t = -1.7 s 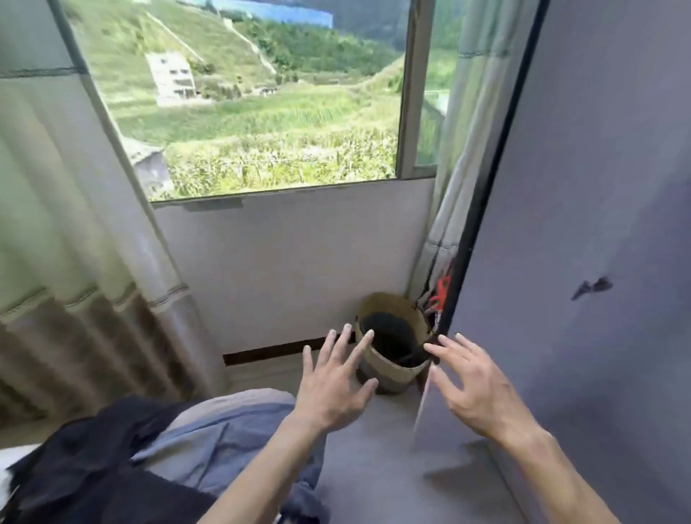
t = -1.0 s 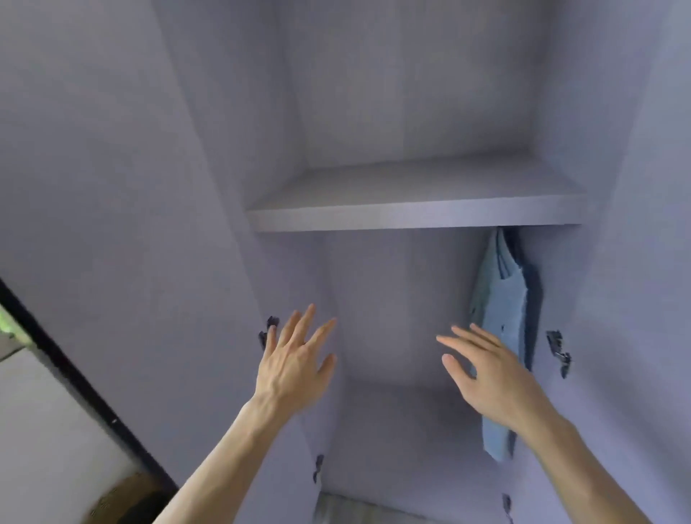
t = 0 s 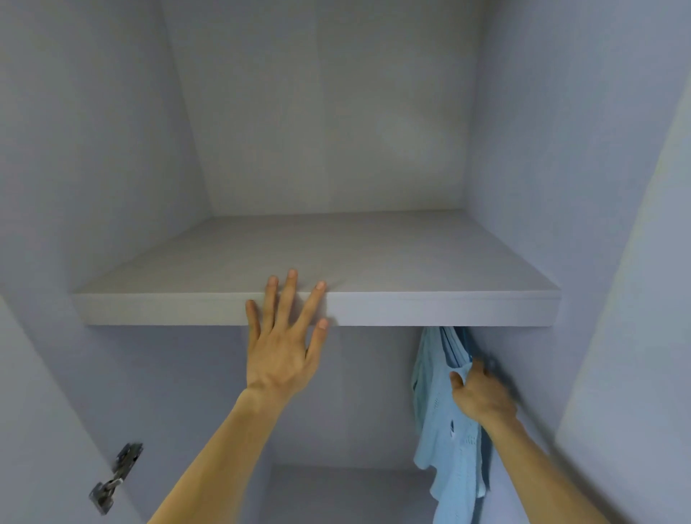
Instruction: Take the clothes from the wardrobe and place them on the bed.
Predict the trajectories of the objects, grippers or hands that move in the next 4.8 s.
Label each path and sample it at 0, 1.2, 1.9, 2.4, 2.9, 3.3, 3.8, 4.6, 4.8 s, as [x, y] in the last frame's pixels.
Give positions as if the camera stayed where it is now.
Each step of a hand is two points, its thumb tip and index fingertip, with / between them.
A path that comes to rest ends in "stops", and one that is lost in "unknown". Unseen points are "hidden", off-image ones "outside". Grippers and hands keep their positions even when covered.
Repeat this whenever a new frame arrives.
light blue knit sweater on hanger: [449, 427] outside outside hidden hidden hidden hidden hidden hidden
left hand: [320, 320]/[315, 282] [301, 390]/[299, 346] outside unknown
right hand: [456, 371]/[475, 361] [406, 447]/[405, 449] outside unknown

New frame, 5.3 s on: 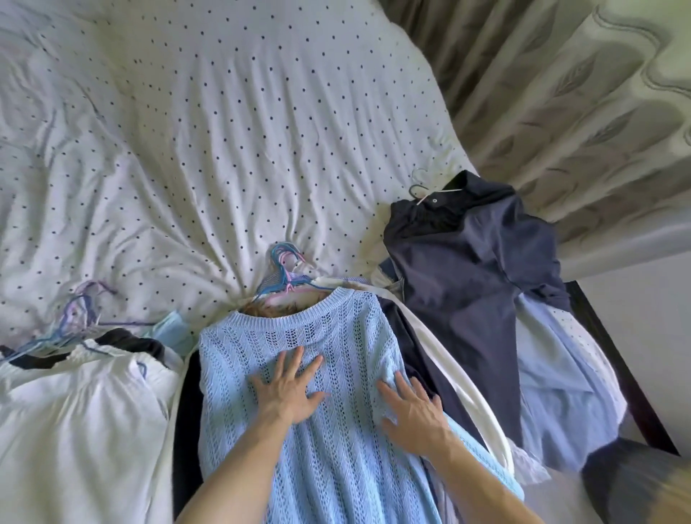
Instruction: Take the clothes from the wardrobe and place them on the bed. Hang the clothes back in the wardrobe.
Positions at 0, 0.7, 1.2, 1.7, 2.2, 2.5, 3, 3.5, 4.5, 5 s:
black trousers on white hanger: [470, 276] [470, 276] [470, 276] [452, 265] [473, 258] [543, 263] outside outside hidden hidden
left hand: [324, 388]/[319, 352] [504, 357]/[489, 307] [487, 290]/[467, 257] [418, 218]/[390, 208] [466, 193]/[442, 195] [623, 191]/[578, 191] outside unknown
right hand: [380, 416]/[378, 377] outside/[689, 414] [652, 358]/[636, 325] [495, 316]/[493, 296] [521, 290]/[521, 270] outside outside unknown

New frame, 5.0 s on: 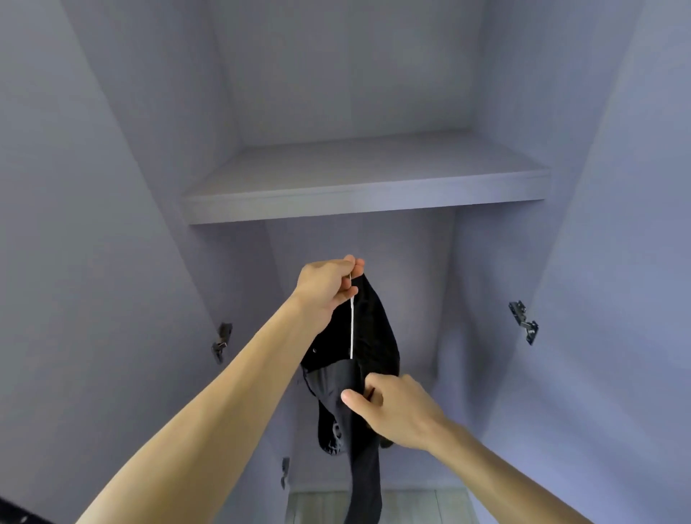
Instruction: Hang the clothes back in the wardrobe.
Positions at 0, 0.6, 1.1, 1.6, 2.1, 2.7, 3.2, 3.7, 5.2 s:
black trousers on white hanger: [348, 378] [376, 378] [446, 337] [466, 282] [459, 289] [462, 272] [460, 272] [470, 268] hidden
left hand: [353, 263]/[360, 266] [407, 249]/[408, 256] [398, 196]/[390, 162] [401, 201]/[383, 169] stops
right hand: [345, 392]/[374, 409] [392, 382]/[385, 377] [449, 308]/[447, 306] [468, 257]/[484, 256] [477, 270]/[483, 267] [481, 244]/[489, 249] [480, 248]/[480, 247] [488, 250]/[496, 240] unknown

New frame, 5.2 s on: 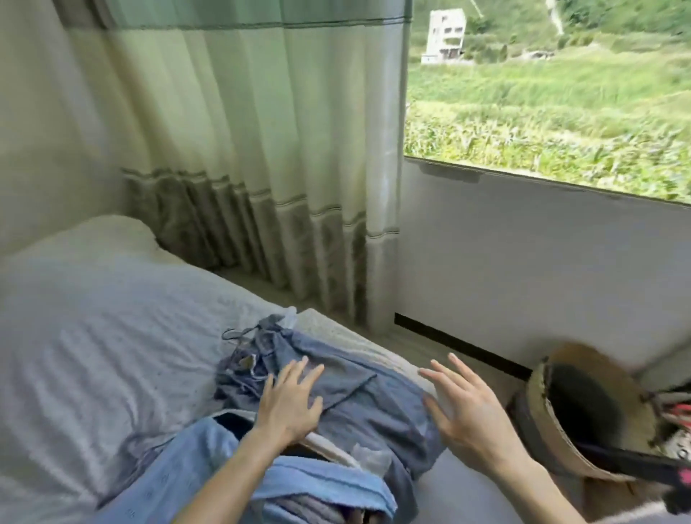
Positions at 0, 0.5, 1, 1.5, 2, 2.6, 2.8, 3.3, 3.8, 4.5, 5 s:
light blue jeans on pink hanger: [356, 400] [356, 400] [356, 400] [281, 342] [287, 334] [462, 421] [562, 491] outside outside outside outside
left hand: [320, 393]/[320, 360] [255, 435]/[245, 406] [233, 401]/[221, 393] [225, 375]/[216, 386] [265, 334]/[260, 340] [511, 352]/[486, 341] outside/[674, 396] outside outside unknown
right hand: [421, 393]/[417, 365] [340, 391]/[332, 368] [303, 381]/[300, 367] [300, 392]/[301, 372] [316, 364]/[326, 359] [680, 434]/[682, 418] outside outside outside outside unknown

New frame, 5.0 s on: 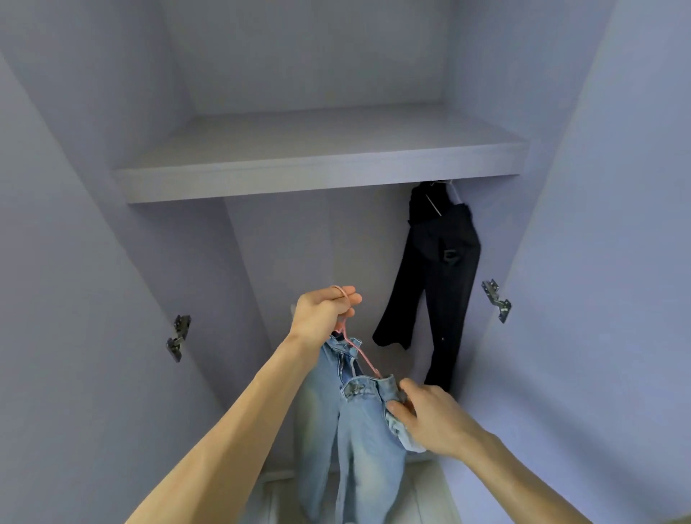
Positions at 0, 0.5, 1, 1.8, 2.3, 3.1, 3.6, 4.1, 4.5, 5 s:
light blue jeans on pink hanger: [356, 427] [380, 357] [409, 297] [397, 275] [413, 278] [404, 330] stops
left hand: [345, 305]/[354, 295] [358, 179]/[366, 161] [338, 169]/[328, 138] [337, 167]/[325, 138] [336, 167]/[325, 139] [336, 211]/[327, 172] outside unknown
right hand: [391, 399]/[408, 406] [397, 316]/[408, 329] [412, 247]/[421, 258] [412, 220]/[417, 230] [448, 219]/[450, 229] [434, 247]/[433, 239] [275, 491]/[252, 475] unknown

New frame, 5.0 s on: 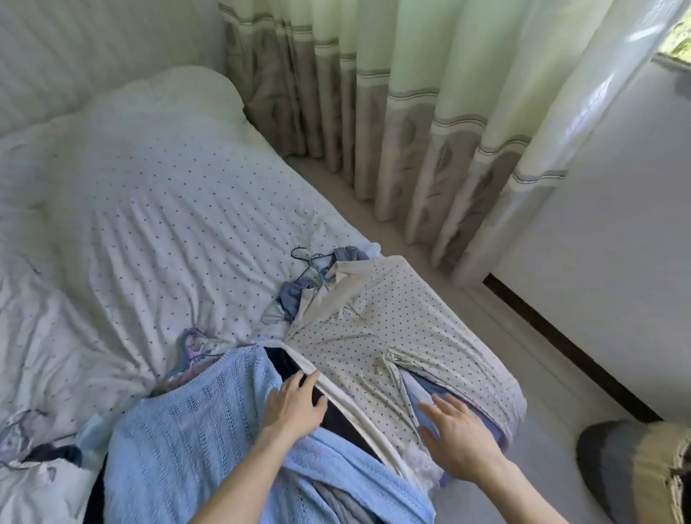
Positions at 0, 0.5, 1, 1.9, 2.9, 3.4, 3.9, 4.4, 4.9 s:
cream polka-dot pants on blue hanger: [389, 324] [387, 330] [396, 335] outside hidden hidden hidden hidden hidden
left hand: [325, 393]/[317, 368] [312, 328]/[293, 313] [329, 320]/[331, 326] unknown
right hand: [417, 421]/[415, 395] [402, 356]/[414, 336] [410, 364]/[430, 356] outside unknown

